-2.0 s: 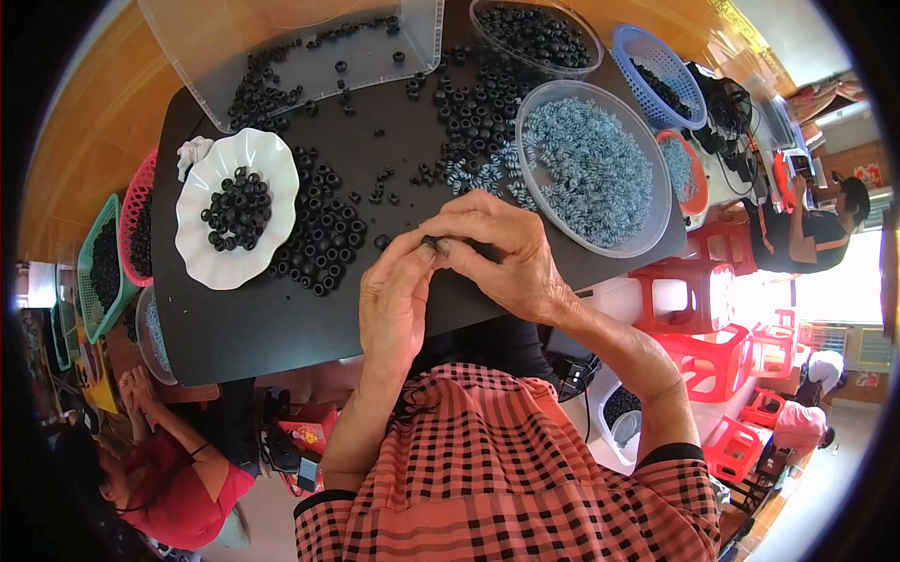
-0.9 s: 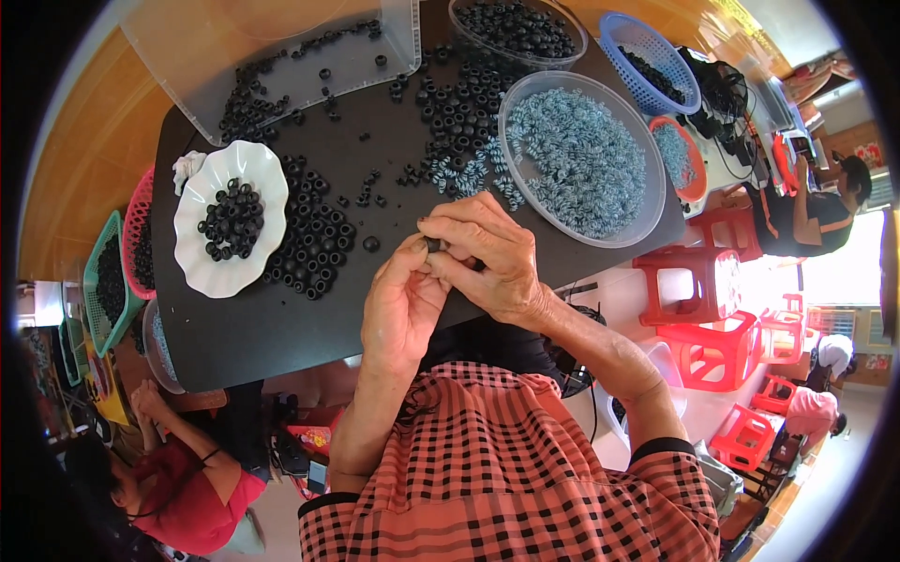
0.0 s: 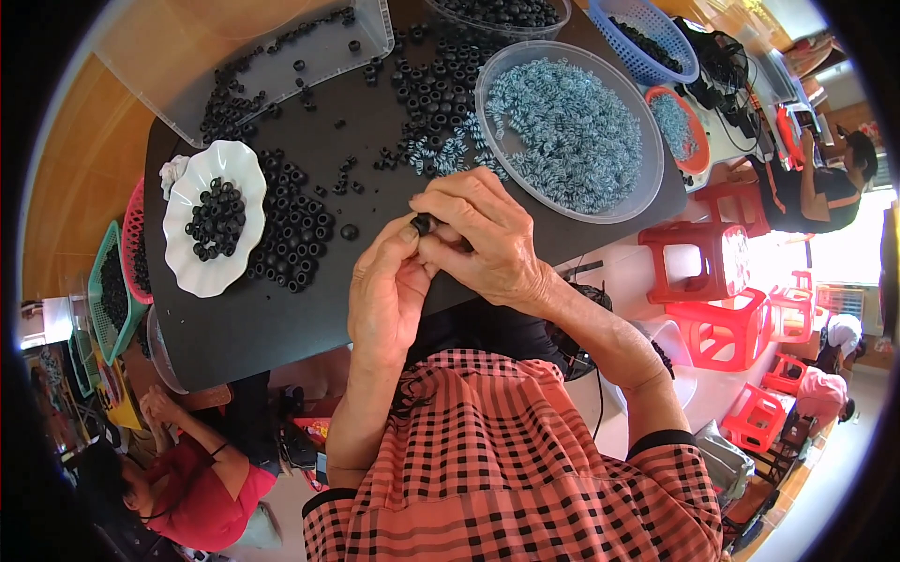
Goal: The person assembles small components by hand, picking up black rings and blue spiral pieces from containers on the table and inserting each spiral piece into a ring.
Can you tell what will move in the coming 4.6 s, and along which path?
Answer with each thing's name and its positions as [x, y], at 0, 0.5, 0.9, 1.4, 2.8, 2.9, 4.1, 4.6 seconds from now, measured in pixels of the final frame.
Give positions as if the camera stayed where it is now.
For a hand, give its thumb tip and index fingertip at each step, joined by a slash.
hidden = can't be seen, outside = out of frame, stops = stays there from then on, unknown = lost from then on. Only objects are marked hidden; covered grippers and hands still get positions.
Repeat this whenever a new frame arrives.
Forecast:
black plastic ring: [423, 223] [421, 232] [418, 226] [434, 245] hidden hidden hidden hidden
black plastic ring: hidden hidden hidden hidden hidden hidden [368, 149] [394, 222]
left hand: [394, 233]/[421, 212] [405, 239]/[426, 219] [404, 234]/[425, 214] [382, 248]/[406, 239] [431, 258]/[443, 251] [431, 258]/[442, 251] [416, 256]/[428, 249] [372, 227]/[397, 208]
right hand: [428, 237]/[425, 198] [426, 246]/[425, 216] [421, 242]/[418, 208] [433, 257]/[425, 237] [337, 85]/[311, 82] [337, 91]/[312, 90] [385, 162]/[361, 148] [412, 235]/[389, 213]

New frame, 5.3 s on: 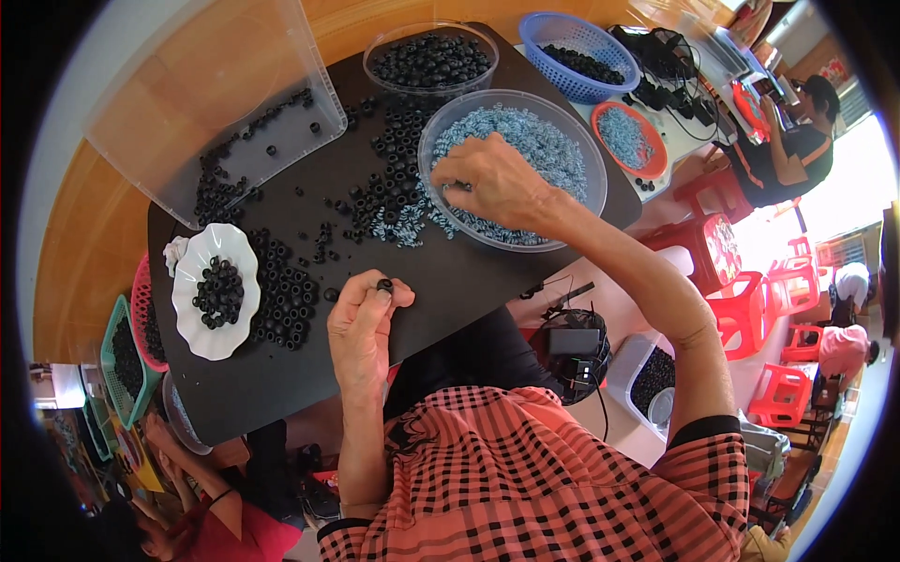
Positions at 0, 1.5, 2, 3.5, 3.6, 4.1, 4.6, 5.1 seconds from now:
black plastic ring: [384, 287] [373, 290] [354, 294] [348, 292] [347, 292] [355, 291] [359, 294] [363, 286]
left hand: [380, 294]/[383, 278] [370, 298]/[376, 282] [346, 302]/[356, 282] [344, 298]/[350, 283] [343, 298]/[349, 284] [348, 297]/[358, 280] stops
right hand: [455, 183]/[445, 178] [376, 285]/[375, 284] [358, 287]/[351, 288] [405, 292]/[393, 283] [407, 293]/[399, 284] [370, 289]/[359, 287] [373, 290]/[362, 287] [380, 299]/[355, 278]

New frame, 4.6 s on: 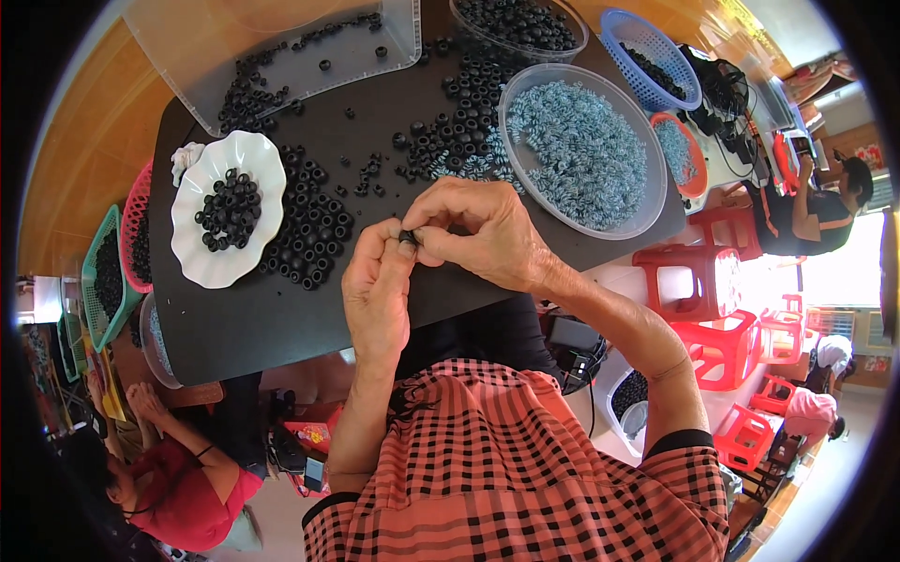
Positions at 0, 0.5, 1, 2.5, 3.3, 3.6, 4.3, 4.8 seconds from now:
black plastic ring: hidden hidden hidden [401, 138] [425, 242] [443, 237] [452, 246] [433, 262]
left hand: [402, 243]/[413, 222] [401, 237]/[413, 216] [403, 243]/[418, 227] [428, 246]/[440, 240] [401, 237]/[417, 221] [418, 234]/[444, 220] [446, 259]/[454, 235] [430, 271]/[438, 255]
right hand: [426, 237]/[413, 231] [429, 248]/[408, 219] [424, 252]/[411, 223] [408, 147]/[388, 132] [435, 253]/[421, 227] [450, 252]/[438, 224] [470, 245]/[459, 228] [460, 187]/[448, 176]

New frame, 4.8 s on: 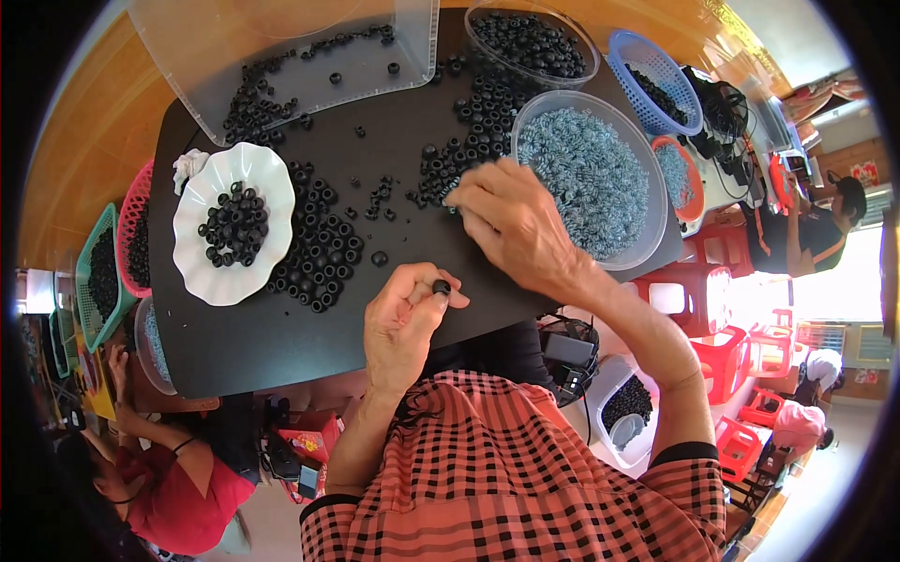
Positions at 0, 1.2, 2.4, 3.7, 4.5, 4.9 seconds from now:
black plastic ring: [442, 288] [429, 282] [407, 280] [433, 284] [449, 286] [447, 283]
left hand: [438, 297]/[447, 281] [428, 289]/[433, 271] [403, 286]/[410, 268] [435, 293]/[437, 276] [444, 290]/[446, 276] [444, 290]/[449, 277]
right hand: [470, 215]/[459, 203] [455, 211]/[447, 204] [484, 292]/[473, 271] [457, 282]/[444, 273] [440, 249]/[429, 240] [369, 178]/[355, 170]

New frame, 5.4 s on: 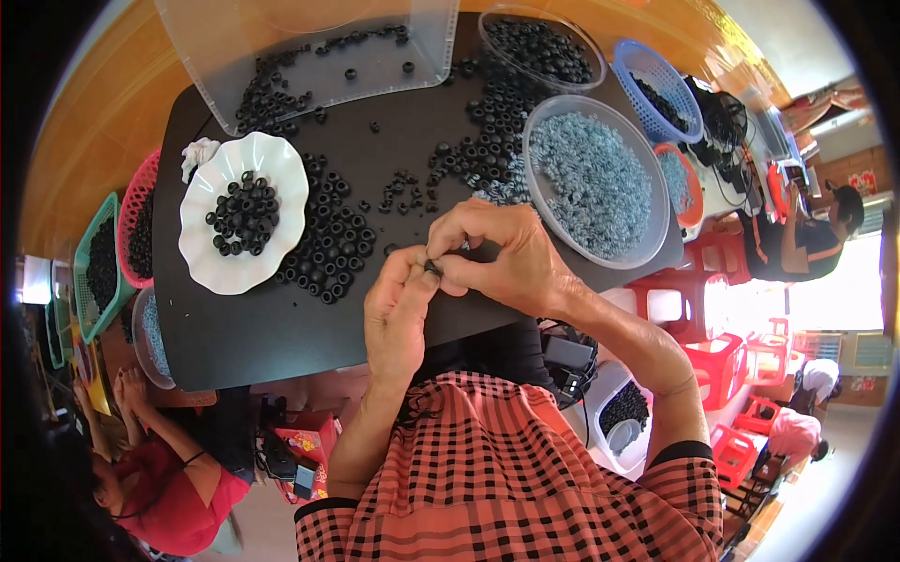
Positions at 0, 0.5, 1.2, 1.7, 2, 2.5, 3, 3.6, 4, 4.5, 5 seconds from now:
left hand: [429, 272]/[442, 256] [426, 272]/[436, 258] [435, 279]/[441, 264] [438, 282]/[443, 267] [433, 278]/[441, 259] [434, 271]/[446, 252] [433, 272]/[448, 256] [432, 271]/[445, 260] [422, 274]/[434, 269] [436, 287]/[453, 283] [443, 274]/[441, 259]
right hand: [451, 259]/[444, 252] [461, 274]/[453, 262] [465, 273]/[451, 264] [464, 273]/[452, 263] [456, 283]/[445, 257] [450, 272]/[442, 245] [449, 279]/[445, 245] [442, 278]/[442, 245] [457, 271]/[458, 247] [441, 281]/[472, 278] [443, 266]/[465, 271]

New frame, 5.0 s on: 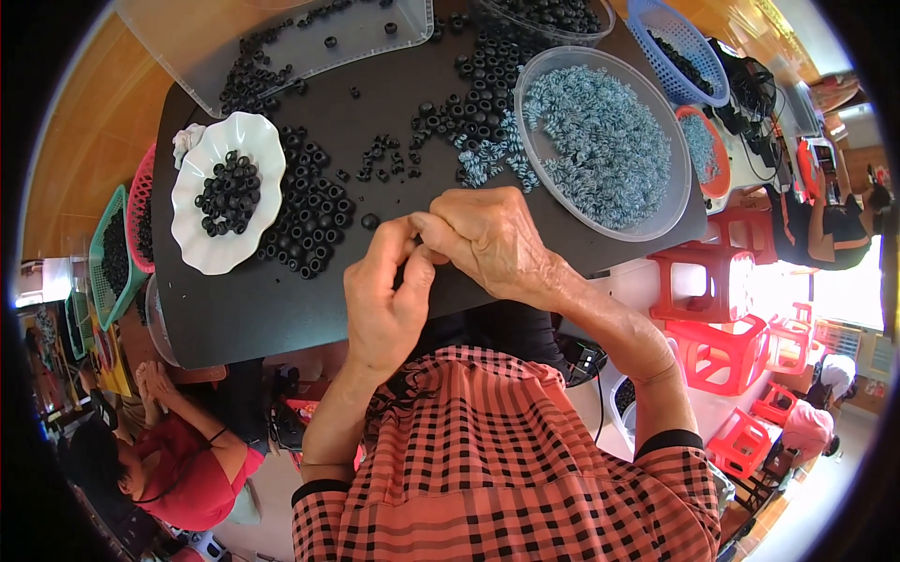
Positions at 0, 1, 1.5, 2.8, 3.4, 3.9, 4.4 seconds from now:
black plastic ring: [418, 239] [437, 238] [438, 232] hidden hidden hidden hidden
black plastic ring: hidden hidden hidden hidden hidden [425, 127] [423, 214]
left hand: [425, 245]/[424, 228] [422, 239]/[448, 246] [416, 231]/[444, 239] [401, 238]/[430, 235] [413, 243]/[438, 242] [419, 241]/[437, 237] [424, 225]/[423, 198]
right hand: [422, 237]/[450, 241] [435, 258]/[437, 223] [434, 251]/[432, 213] outside [437, 100]/[432, 98] [442, 133]/[426, 120] [446, 224]/[427, 204]

